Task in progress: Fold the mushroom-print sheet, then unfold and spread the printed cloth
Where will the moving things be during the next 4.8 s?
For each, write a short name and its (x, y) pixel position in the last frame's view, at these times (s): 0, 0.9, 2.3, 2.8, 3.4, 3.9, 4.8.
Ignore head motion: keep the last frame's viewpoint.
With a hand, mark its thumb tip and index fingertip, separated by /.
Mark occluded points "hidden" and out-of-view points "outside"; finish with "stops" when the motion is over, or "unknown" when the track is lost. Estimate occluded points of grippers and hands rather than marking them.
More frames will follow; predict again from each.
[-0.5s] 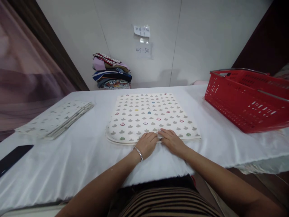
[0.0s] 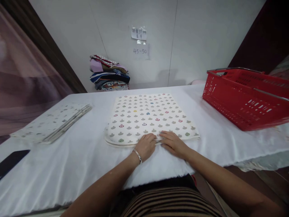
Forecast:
right hand: (165, 144)/(161, 143) (166, 137)/(163, 139) (161, 142)/(157, 143) (168, 140)/(164, 140) (169, 144)/(162, 141) (198, 132)/(199, 137) (196, 130)/(200, 129)

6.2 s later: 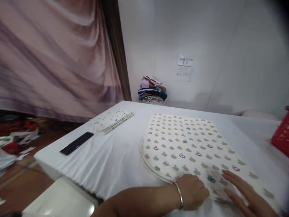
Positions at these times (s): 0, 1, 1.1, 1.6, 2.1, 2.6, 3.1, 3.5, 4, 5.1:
left hand: (205, 197)/(202, 193) (173, 180)/(175, 178) (166, 175)/(168, 173) (144, 165)/(150, 165) (163, 179)/(164, 175) (165, 174)/(164, 176) (166, 178)/(165, 172) (166, 173)/(164, 172) (163, 180)/(163, 178) (161, 177)/(163, 177)
right hand: (231, 193)/(225, 175) (205, 197)/(197, 185) (205, 196)/(197, 185) (205, 193)/(196, 183) (190, 188)/(183, 180) (180, 182)/(176, 181) (180, 182)/(177, 181) (176, 180)/(175, 179) (176, 176)/(175, 177) (174, 179)/(172, 179)

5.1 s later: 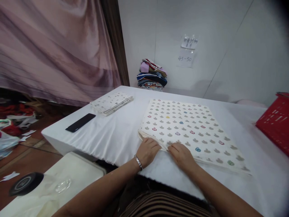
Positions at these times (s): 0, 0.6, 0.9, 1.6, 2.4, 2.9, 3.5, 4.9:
right hand: (171, 150)/(169, 151) (171, 149)/(169, 150) (170, 150)/(169, 150) (173, 149)/(170, 148) (172, 154)/(170, 155) (172, 154)/(171, 157) (171, 154)/(172, 158) (171, 154)/(169, 155)

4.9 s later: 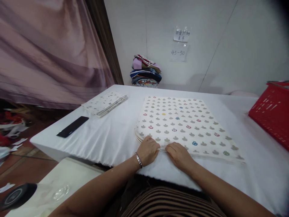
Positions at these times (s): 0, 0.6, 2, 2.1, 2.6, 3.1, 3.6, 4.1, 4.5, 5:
left hand: (158, 150)/(159, 149) (160, 155)/(161, 151) (149, 142)/(145, 141) (148, 141)/(145, 141) (139, 143)/(139, 139) (142, 144)/(141, 148) (140, 145)/(139, 149) (140, 143)/(137, 148) (140, 140)/(139, 148) (139, 142)/(137, 146)
right hand: (168, 151)/(166, 152) (167, 150)/(165, 150) (151, 145)/(150, 148) (151, 145)/(151, 150) (151, 143)/(148, 146) (149, 144)/(149, 147) (147, 145)/(144, 145) (145, 146)/(142, 146) (143, 146)/(143, 147) (147, 138)/(145, 140)

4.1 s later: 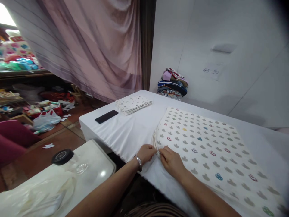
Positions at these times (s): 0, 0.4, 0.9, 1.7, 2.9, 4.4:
right hand: (162, 155)/(158, 154) (160, 154)/(159, 155) (166, 148)/(163, 149) (161, 153)/(159, 155) (161, 152)/(159, 155) (160, 154)/(158, 153)

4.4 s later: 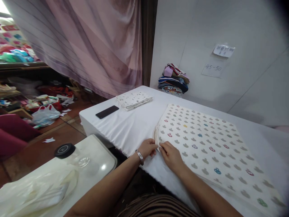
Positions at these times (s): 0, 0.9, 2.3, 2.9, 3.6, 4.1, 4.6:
left hand: (159, 146)/(157, 146) (160, 140)/(157, 144) (156, 140)/(152, 143) (159, 141)/(155, 140) (158, 141)/(155, 141) (159, 140)/(155, 141) (157, 142)/(153, 136)
right hand: (161, 148)/(159, 148) (161, 150)/(158, 146) (163, 145)/(162, 142) (161, 146)/(160, 146) (159, 146)/(158, 145) (164, 154)/(160, 147) (198, 176)/(191, 169)

